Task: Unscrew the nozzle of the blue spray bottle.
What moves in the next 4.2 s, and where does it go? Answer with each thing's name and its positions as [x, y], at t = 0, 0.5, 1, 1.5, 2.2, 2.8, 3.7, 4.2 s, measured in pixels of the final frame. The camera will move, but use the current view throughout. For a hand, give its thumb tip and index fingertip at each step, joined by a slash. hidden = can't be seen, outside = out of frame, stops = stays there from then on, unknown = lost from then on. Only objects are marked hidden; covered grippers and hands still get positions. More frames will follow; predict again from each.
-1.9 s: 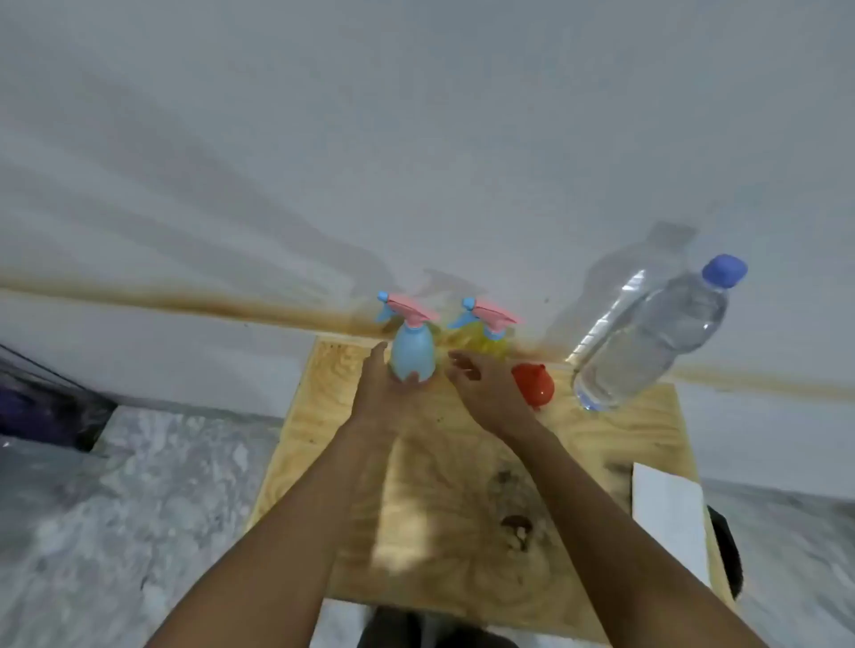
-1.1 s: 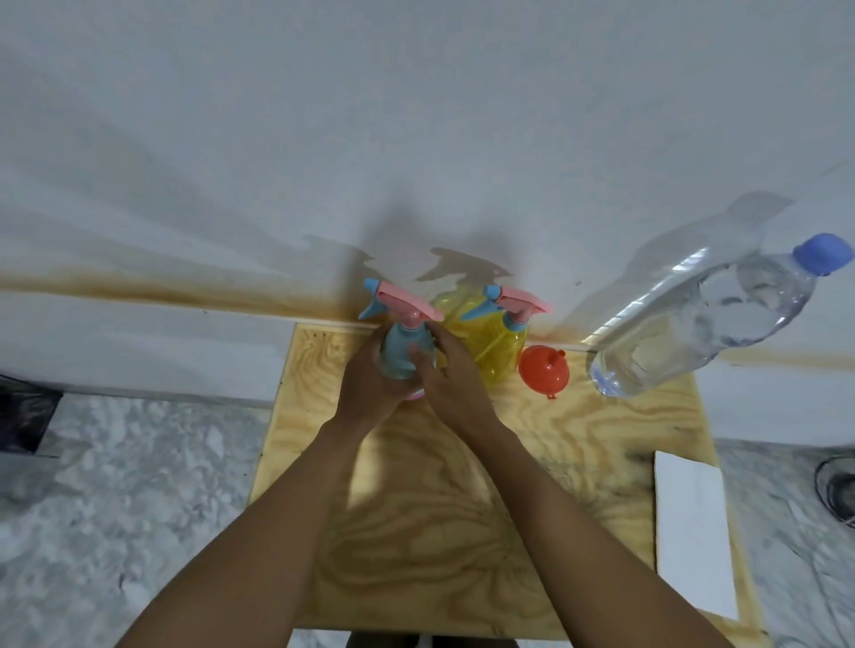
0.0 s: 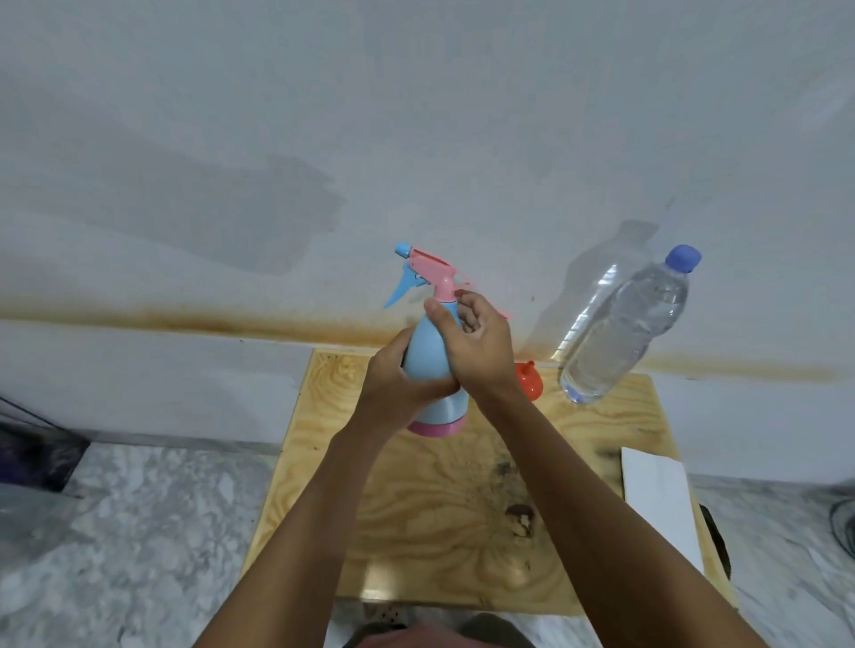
blue spray bottle: [433, 371] [438, 378] [433, 362] [432, 354] [429, 350] [429, 352] [427, 355] [426, 371]
pink and blue spray nozzle with tube: [430, 271] [430, 277] [444, 264] [460, 247] [430, 241] [427, 254] [450, 246] [496, 234]
left hand: [461, 377]/[436, 337] [464, 382]/[446, 343] [464, 366]/[447, 319] [467, 357]/[442, 309] [465, 349]/[432, 295] [459, 350]/[423, 299] [459, 352]/[429, 298] [452, 374]/[420, 330]
right hand: [424, 299]/[440, 301] [433, 305]/[428, 298] [426, 296]/[444, 283] [429, 281]/[447, 277] [422, 280]/[442, 268] [430, 282]/[434, 270] [424, 279]/[420, 287] [478, 249]/[472, 241]

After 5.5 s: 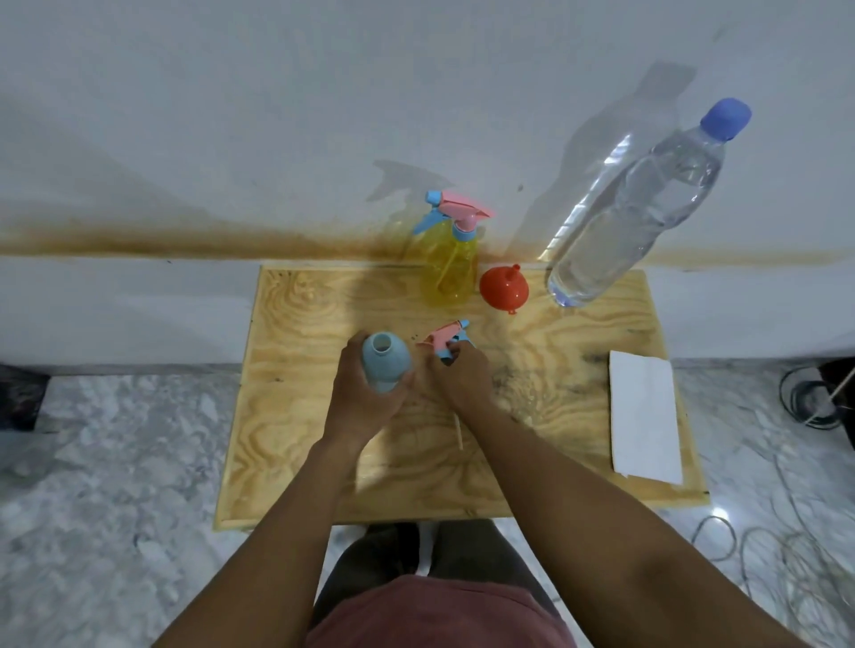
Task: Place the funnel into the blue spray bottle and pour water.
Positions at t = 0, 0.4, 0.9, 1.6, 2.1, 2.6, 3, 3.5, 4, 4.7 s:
blue spray bottle: [386, 363] [387, 362] [399, 355] [399, 355] [398, 363] [398, 363] [398, 363] [396, 362] [400, 364] [406, 363]
red funnel: [504, 287] [504, 287] [504, 287] [520, 286] [494, 309] [406, 319] [437, 296] [416, 317] [407, 326] [408, 325]
left hand: [414, 375]/[380, 337] [412, 373]/[381, 336] [423, 367]/[392, 332] [421, 370]/[390, 331] [413, 341]/[375, 292] [369, 282]/[382, 295] [379, 266]/[391, 274] [408, 367]/[380, 326] [417, 363]/[390, 326] [424, 364]/[395, 326]
right hand: [431, 352]/[447, 345] [432, 363]/[436, 364] [509, 299]/[527, 285] [516, 272]/[513, 266] [506, 273]/[498, 275] [449, 245]/[432, 259] [461, 279]/[450, 291] [451, 309]/[441, 324] [436, 318]/[435, 343] [436, 308]/[442, 313]

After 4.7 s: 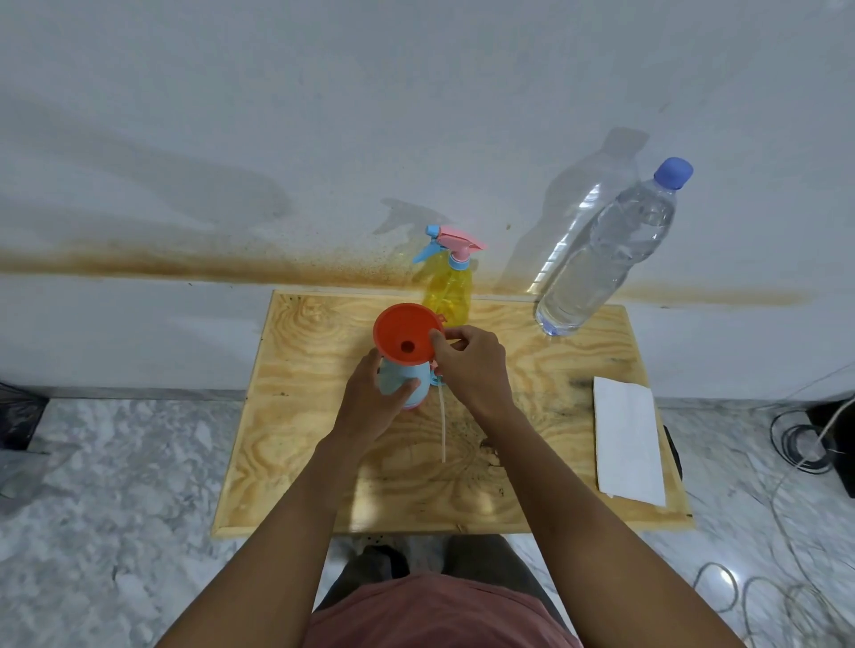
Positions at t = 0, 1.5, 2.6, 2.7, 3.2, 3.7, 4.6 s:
blue bottle cap: [673, 172] [689, 169] [691, 163] [690, 164] [692, 164] [694, 165] [702, 158]
left hand: [420, 379]/[395, 344] [670, 223]/[632, 191] [673, 215]/[631, 191] [675, 215]/[634, 193] [680, 216]/[632, 192] [672, 217]/[633, 193] [682, 226]/[634, 189]
right hand: [432, 325]/[438, 331] [669, 174]/[681, 165] [658, 170]/[674, 164] [659, 170]/[673, 171] [664, 175]/[661, 162] [667, 179]/[660, 157] [670, 171]/[658, 148]

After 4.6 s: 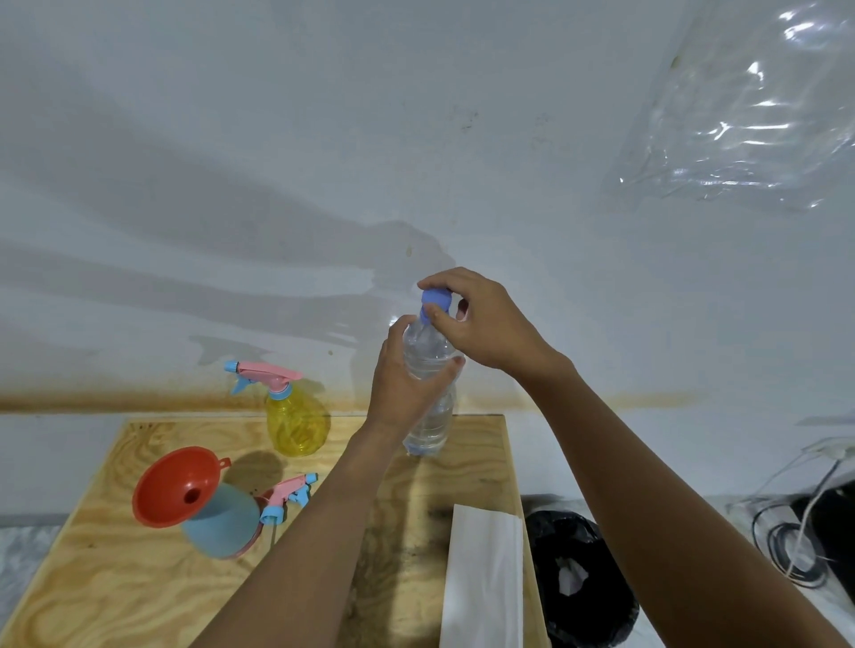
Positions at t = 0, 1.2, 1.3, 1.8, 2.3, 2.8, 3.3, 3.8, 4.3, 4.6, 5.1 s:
large clear water bottle: [430, 378] [381, 440] [375, 445] [370, 449] [358, 474] [308, 541] [283, 625] [264, 645] [270, 636] [263, 638] outside
blue bottle cap: [436, 299] [430, 502] [426, 505] [422, 530] hidden hidden hidden hidden hidden hidden hidden
left hand: [464, 355]/[422, 318] [412, 437]/[359, 386] [407, 443]/[352, 393] [403, 449]/[344, 389] [396, 488]/[337, 403] [163, 506]/[114, 431] [193, 526]/[159, 458] [193, 524]/[159, 461] stops
right hand: [428, 307]/[419, 285] [423, 510]/[423, 492] [422, 513]/[422, 494] [358, 503]/[373, 432] [328, 491]/[349, 437] [265, 552]/[295, 472] [257, 610]/[253, 545] [218, 621]/[222, 544] [206, 616]/[222, 535] [214, 603]/[208, 553] [200, 607]/[161, 561]

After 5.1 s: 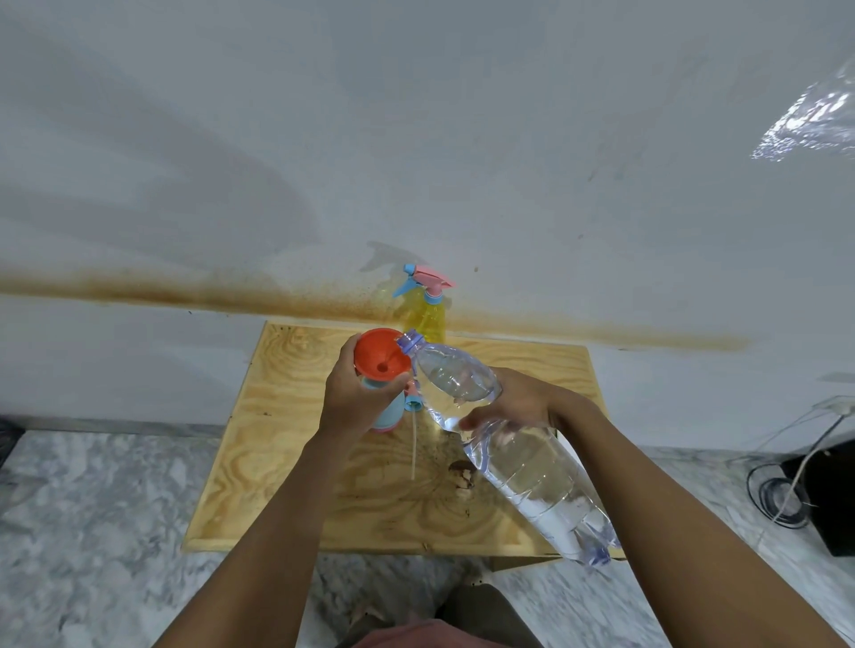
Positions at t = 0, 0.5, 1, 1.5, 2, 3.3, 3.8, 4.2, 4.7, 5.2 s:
large clear water bottle: [504, 445] [505, 446] [505, 445] [508, 447] [508, 445] [489, 426] [518, 387] [536, 344] [528, 342] [538, 347]
right hand: [454, 422]/[444, 379] [454, 422]/[444, 378] [458, 423]/[449, 387] [461, 426]/[454, 399] [459, 428]/[450, 399] [454, 416]/[453, 353] [489, 381]/[516, 330] [507, 333]/[549, 300] [498, 334]/[542, 305] [508, 342]/[558, 314]

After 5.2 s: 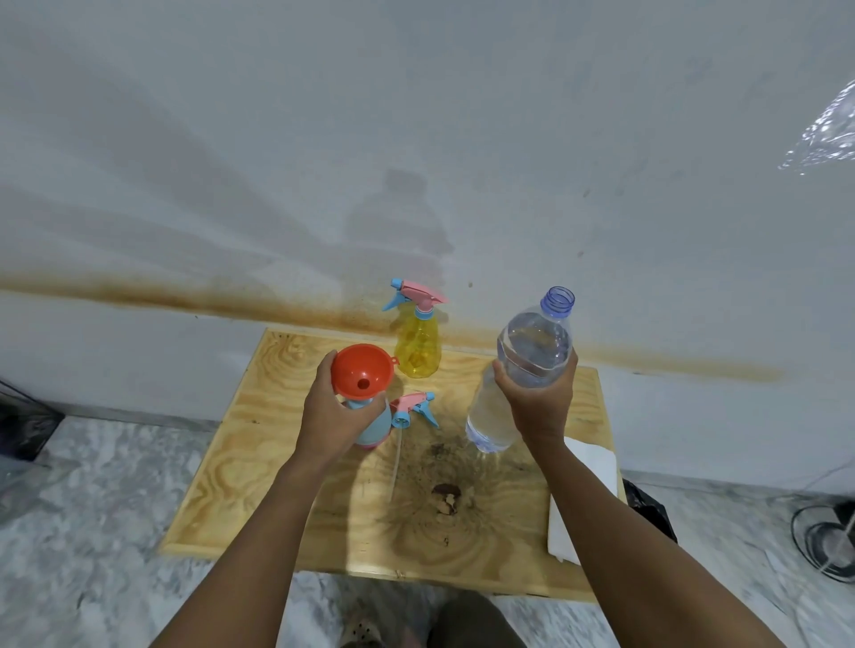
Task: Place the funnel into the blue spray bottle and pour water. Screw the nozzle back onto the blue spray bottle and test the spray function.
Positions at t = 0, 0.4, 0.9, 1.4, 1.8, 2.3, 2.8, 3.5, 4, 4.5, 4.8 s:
pink and blue spray nozzle with tube: [412, 405] [412, 405] [412, 405] [412, 405] [412, 405] [412, 405] [412, 405] [412, 405] [406, 403] [417, 396] [428, 363]
red funnel: [363, 371] [363, 373] [360, 373] [355, 373] [368, 358] [422, 400] [450, 434] [437, 450] [420, 445] stops
left hand: [388, 396]/[340, 348] [387, 397]/[339, 349] [391, 402]/[332, 346] [380, 402]/[330, 353] [368, 400]/[357, 382] [366, 398]/[361, 380] [367, 397]/[363, 381] [368, 401]/[364, 381] [375, 421]/[355, 386] [388, 433]/[364, 390] [386, 431]/[365, 389]
right hand: [494, 364]/[550, 336] [494, 369]/[551, 341] [486, 411]/[534, 419] [372, 354]/[391, 352] [399, 359]/[398, 369] [452, 412]/[459, 412] [467, 464]/[469, 462] [446, 459]/[452, 448] [391, 407]/[400, 419] [396, 396]/[412, 417] [412, 369]/[408, 390]

